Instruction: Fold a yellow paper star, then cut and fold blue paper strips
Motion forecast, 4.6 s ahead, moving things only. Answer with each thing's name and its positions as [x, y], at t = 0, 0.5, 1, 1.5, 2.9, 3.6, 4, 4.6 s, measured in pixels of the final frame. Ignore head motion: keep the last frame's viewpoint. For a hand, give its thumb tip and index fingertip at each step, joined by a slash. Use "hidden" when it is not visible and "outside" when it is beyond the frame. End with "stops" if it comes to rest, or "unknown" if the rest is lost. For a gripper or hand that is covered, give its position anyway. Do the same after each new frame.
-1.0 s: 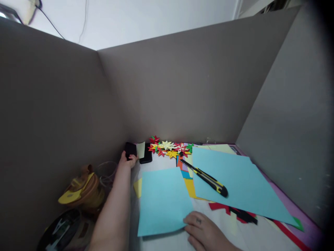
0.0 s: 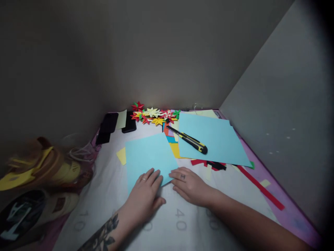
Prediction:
square light blue paper sheet: [150, 158] [151, 160] [148, 163] [149, 159] [116, 145] [145, 155] [147, 159] [147, 154]
left hand: [162, 201]/[166, 179] [155, 198]/[155, 177] [118, 179]/[121, 173] [154, 203]/[153, 178] [124, 169]/[122, 152] [139, 183]/[148, 170] [119, 189]/[136, 175] [127, 175]/[128, 181]
right hand: [175, 186]/[171, 184] [175, 185]/[171, 184] [176, 183]/[173, 180] [174, 204]/[171, 189] [173, 185]/[164, 174] [167, 173]/[157, 167] [170, 176]/[161, 171] [169, 165]/[167, 167]

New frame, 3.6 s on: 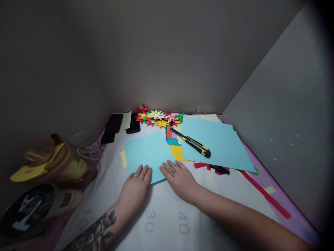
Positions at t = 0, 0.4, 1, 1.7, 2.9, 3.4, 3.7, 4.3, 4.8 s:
left hand: [142, 183]/[152, 170] [122, 188]/[140, 175] [131, 175]/[131, 180] [132, 164]/[129, 170] [131, 167]/[128, 174] [132, 169]/[128, 173] [132, 169]/[128, 173] [133, 176]/[136, 174] [133, 167]/[129, 174]
right hand: [170, 175]/[160, 168] [173, 178]/[165, 173] [173, 167]/[170, 168] [172, 157]/[177, 163] [173, 158]/[177, 164] [174, 160]/[177, 164] [174, 160]/[178, 165] [176, 169]/[171, 168] [175, 160]/[178, 165]

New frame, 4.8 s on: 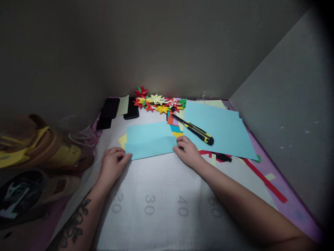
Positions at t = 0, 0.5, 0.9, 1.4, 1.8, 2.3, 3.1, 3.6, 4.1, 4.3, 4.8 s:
left hand: [130, 154]/[126, 161] [130, 153]/[126, 160] [130, 153]/[126, 160] [130, 154]/[127, 159] [130, 154]/[126, 160] [130, 155]/[125, 160] [132, 159]/[149, 157] [131, 161]/[147, 158] [138, 162]/[142, 157] [173, 158]/[172, 141] [135, 154]/[130, 140]
right hand: [175, 147]/[179, 152] [176, 147]/[179, 151] [176, 147]/[179, 152] [176, 147]/[178, 152] [176, 148]/[177, 152] [176, 148]/[178, 151] [176, 149]/[171, 147] [158, 168]/[157, 155] [174, 163]/[171, 153] [175, 164]/[171, 153] [154, 160]/[157, 146]

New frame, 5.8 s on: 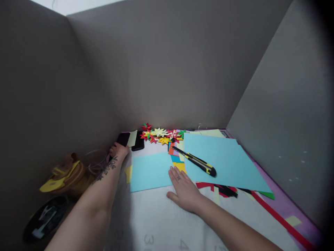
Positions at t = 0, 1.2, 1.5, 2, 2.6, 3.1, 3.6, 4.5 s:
left hand: [127, 146]/[117, 144] [124, 152]/[131, 150] [129, 152]/[123, 146] [124, 159]/[126, 152] [127, 151]/[114, 142] [151, 192]/[148, 174] [145, 191]/[143, 174] [129, 182]/[128, 172]
right hand: [167, 194]/[169, 171] [168, 193]/[168, 172] [169, 193]/[168, 172] [169, 193]/[169, 172] [168, 193]/[169, 172] [169, 193]/[169, 172] [148, 197]/[150, 174] [168, 196]/[166, 175]

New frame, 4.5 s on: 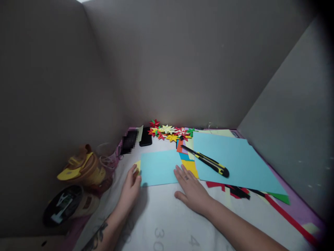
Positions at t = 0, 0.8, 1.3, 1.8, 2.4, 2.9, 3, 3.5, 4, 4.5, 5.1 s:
square light blue paper sheet: [161, 167] [159, 167] [159, 167] [159, 167] [160, 166] [146, 155] [128, 135] [153, 173] [151, 171] [161, 168] [161, 166]
left hand: [138, 176]/[137, 166] [129, 149]/[124, 138] [131, 140]/[129, 133] [145, 154]/[144, 148] [142, 175]/[137, 170] [135, 161]/[130, 155] [141, 156]/[141, 149] [172, 186]/[177, 183] [163, 188]/[167, 188] [150, 184]/[154, 181] [153, 183]/[160, 174]

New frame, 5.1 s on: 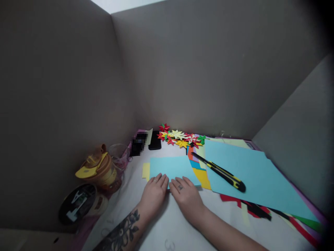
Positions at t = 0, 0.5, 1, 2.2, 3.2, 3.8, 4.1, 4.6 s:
dark smartphone with lit screen: [139, 143] [139, 143] [139, 143] [141, 140] [142, 134] [141, 134] [140, 139] [140, 139]
left hand: [163, 189]/[170, 180] [163, 189]/[169, 181] [164, 189]/[167, 180] [141, 151]/[136, 145] [143, 141]/[139, 133] [148, 146]/[146, 141] [187, 200]/[183, 181] [165, 173]/[162, 170]
right hand: [174, 189]/[168, 184] [171, 187]/[170, 189] [197, 186]/[194, 183] [192, 189]/[190, 194] [191, 188]/[189, 193] [190, 188]/[189, 194] [191, 187]/[188, 190] [185, 197]/[177, 190]

